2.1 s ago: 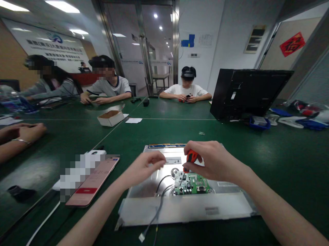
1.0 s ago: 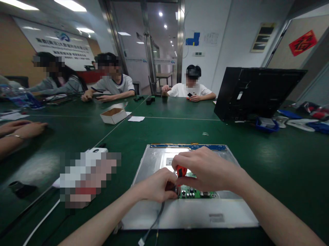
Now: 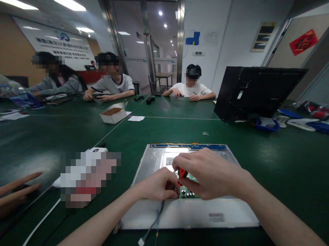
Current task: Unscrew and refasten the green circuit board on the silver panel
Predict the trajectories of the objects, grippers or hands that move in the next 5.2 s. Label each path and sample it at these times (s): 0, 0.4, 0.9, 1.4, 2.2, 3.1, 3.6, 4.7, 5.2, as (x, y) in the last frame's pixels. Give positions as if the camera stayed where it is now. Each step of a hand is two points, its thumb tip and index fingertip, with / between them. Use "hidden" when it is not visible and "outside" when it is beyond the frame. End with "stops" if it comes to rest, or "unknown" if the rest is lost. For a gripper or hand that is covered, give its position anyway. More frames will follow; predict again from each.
orange and black screwdriver: (181, 176) (182, 176) (183, 175) (183, 175) (183, 176) (183, 177) (182, 177) (193, 165) (217, 143)
left hand: (176, 199)/(175, 197) (176, 198)/(174, 198) (177, 198)/(177, 198) (176, 198)/(174, 197) (175, 198)/(177, 197) (177, 199)/(179, 197) (177, 198)/(175, 198) (176, 198)/(177, 196) (177, 165)/(176, 162)
right hand: (183, 180)/(182, 176) (182, 182)/(182, 178) (183, 180)/(183, 178) (181, 181)/(183, 177) (183, 182)/(180, 179) (181, 183)/(181, 179) (181, 184)/(181, 179) (191, 170)/(190, 165) (213, 146)/(214, 139)

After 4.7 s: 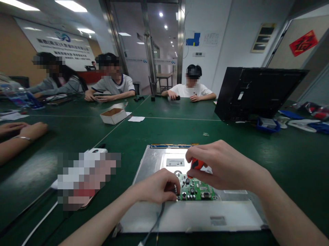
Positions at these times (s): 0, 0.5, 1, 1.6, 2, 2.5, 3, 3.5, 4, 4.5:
orange and black screwdriver: (194, 167) (218, 145) (225, 143) (228, 141) (228, 141) (228, 142) (224, 148) (222, 151) stops
left hand: (176, 200)/(178, 198) (177, 166)/(176, 163) unknown
right hand: (192, 172)/(191, 167) (215, 147)/(215, 141) (222, 146)/(222, 138) (224, 145)/(225, 138) (226, 144)/(225, 138) (225, 145)/(225, 138) (221, 150)/(218, 143) (220, 153)/(215, 147) (220, 153)/(216, 148) (219, 156)/(213, 149)

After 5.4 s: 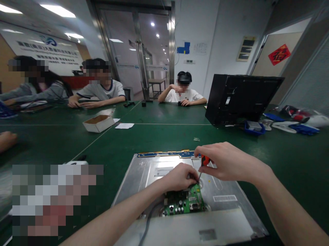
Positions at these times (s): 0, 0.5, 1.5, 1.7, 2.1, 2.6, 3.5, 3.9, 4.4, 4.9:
right hand: (203, 167)/(197, 161) (201, 168)/(204, 166) (201, 160)/(203, 160) (197, 161)/(203, 162) (199, 161)/(200, 160) (201, 162)/(198, 159) (206, 169)/(197, 162) (202, 162)/(196, 156) (204, 162)/(199, 159) (205, 164)/(201, 161)

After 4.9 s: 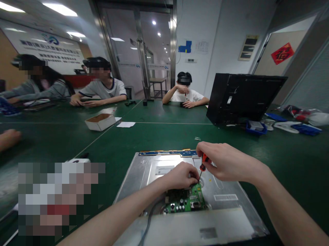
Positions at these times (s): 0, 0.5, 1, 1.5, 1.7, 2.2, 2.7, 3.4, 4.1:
right hand: (206, 163)/(202, 160) (203, 164)/(203, 160) (202, 163)/(198, 157) (202, 162)/(198, 156) (205, 166)/(197, 160) (203, 169)/(196, 162) (201, 162)/(199, 155) (203, 164)/(199, 158) (207, 163)/(205, 161)

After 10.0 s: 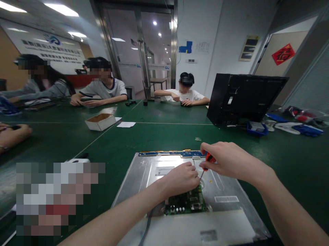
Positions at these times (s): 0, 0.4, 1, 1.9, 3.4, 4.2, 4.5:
left hand: (197, 180)/(193, 183) (196, 181)/(192, 183) (196, 181)/(193, 183) (195, 181)/(193, 183) (196, 183)/(199, 185) stops
right hand: (203, 164)/(206, 158) (208, 163)/(207, 162) (201, 161)/(209, 160) (200, 163)/(208, 162) (205, 169)/(203, 165) (203, 163)/(204, 162) (204, 167)/(200, 162)

